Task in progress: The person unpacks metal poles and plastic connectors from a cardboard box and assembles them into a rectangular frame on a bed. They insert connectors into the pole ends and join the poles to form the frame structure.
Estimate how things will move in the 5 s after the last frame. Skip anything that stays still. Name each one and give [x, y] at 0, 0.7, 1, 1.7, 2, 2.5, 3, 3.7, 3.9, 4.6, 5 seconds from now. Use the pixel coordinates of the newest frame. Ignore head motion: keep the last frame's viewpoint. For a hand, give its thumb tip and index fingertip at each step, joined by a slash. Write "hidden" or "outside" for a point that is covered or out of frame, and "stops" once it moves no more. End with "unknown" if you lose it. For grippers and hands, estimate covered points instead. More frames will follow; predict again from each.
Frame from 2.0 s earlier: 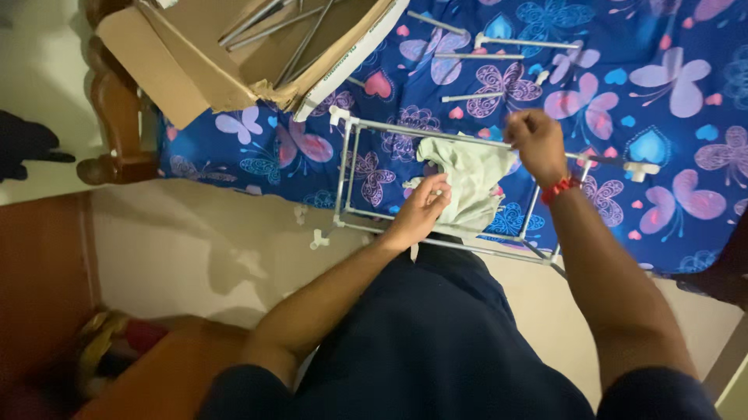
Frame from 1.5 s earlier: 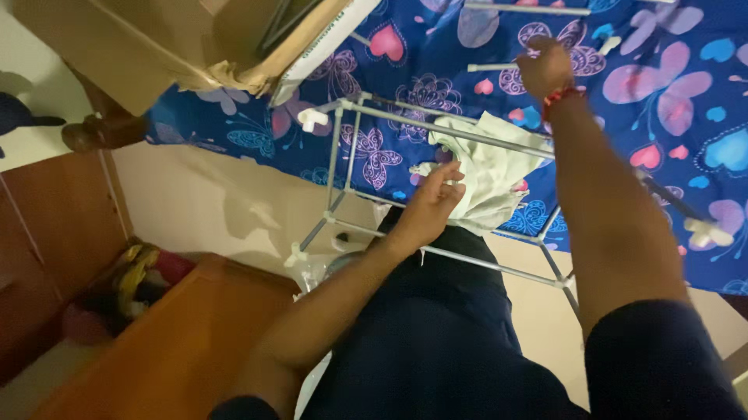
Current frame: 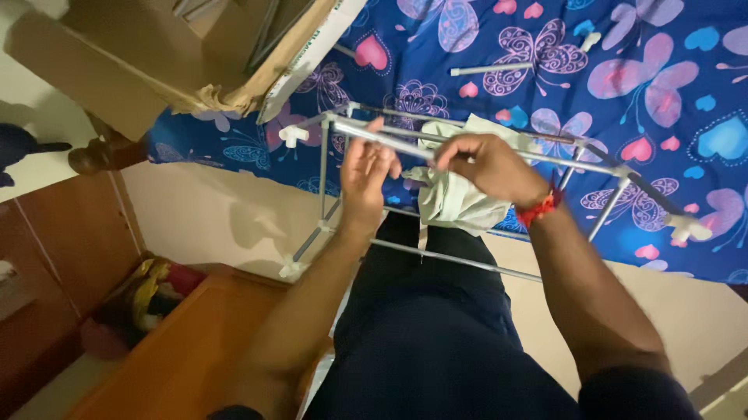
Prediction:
short gray metal pole: [383, 140] [367, 186] [372, 194] [406, 237] [403, 256] [401, 260] [394, 252] [373, 215] [299, 192] [431, 248] [425, 235]
pale green cloth: [465, 181] [468, 182] [478, 189] [465, 227] [453, 274] [457, 293] [440, 307] [435, 298] [445, 284] [433, 276] [405, 269]
left hand: [384, 151]/[385, 131] [363, 206]/[365, 197] [349, 208]/[360, 200] [402, 254]/[412, 245] [398, 290]/[410, 278] [380, 302]/[394, 295] [343, 306]/[365, 290] [393, 305]/[400, 290] [325, 276]/[344, 264] [417, 304]/[416, 288] [405, 293]/[404, 284]
right hand: [444, 167]/[439, 168] [469, 193]/[472, 169] [494, 190]/[500, 182] [457, 270]/[459, 243] [396, 297]/[399, 273] [414, 310]/[424, 282] [407, 311]/[433, 279] [422, 287]/[433, 272] [457, 282]/[452, 264] [475, 251]/[469, 212] [423, 262]/[416, 224]

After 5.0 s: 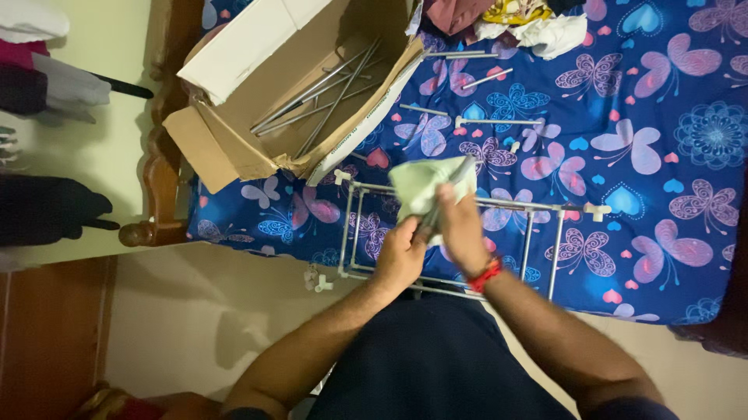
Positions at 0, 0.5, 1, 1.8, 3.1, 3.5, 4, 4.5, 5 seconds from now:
short gray metal pole: [437, 210] [438, 219] [391, 226] [393, 248] [341, 216] [340, 216] [341, 221] [338, 221] [334, 226]
pale green cloth: [432, 189] [457, 171] [486, 204] [488, 218] stops
left hand: [429, 228]/[428, 226] [431, 244]/[436, 238] [389, 245]/[395, 246] [395, 265]/[398, 253] [328, 275]/[328, 267] [332, 274]/[332, 264] [327, 275]/[336, 271] [330, 277]/[340, 275] [334, 280]/[341, 280]
right hand: [443, 184]/[436, 173] [486, 155]/[474, 149] [504, 193]/[501, 193] [391, 239]/[387, 247] [336, 222]/[337, 215] [333, 220]/[335, 214] [334, 225]/[336, 220] [330, 229]/[334, 224] [328, 234]/[333, 231]

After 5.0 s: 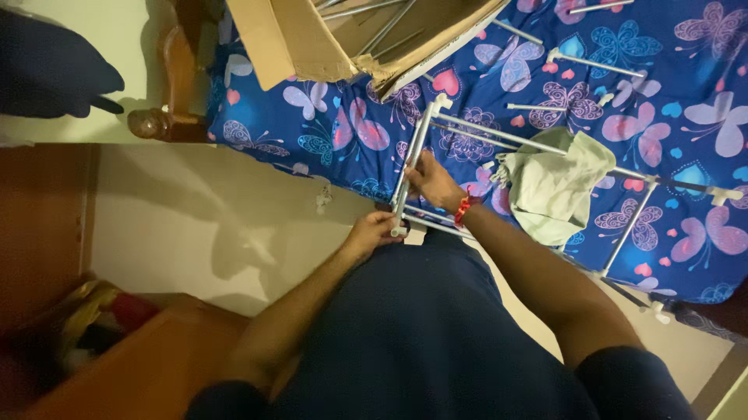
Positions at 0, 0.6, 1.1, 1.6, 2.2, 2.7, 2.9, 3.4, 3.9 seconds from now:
right hand: [406, 170]/[410, 167] [409, 170]/[411, 168] [413, 173]/[417, 172] [409, 175]/[409, 174] [445, 124]/[454, 107] [445, 108]/[440, 98] [436, 114]/[431, 101] stops

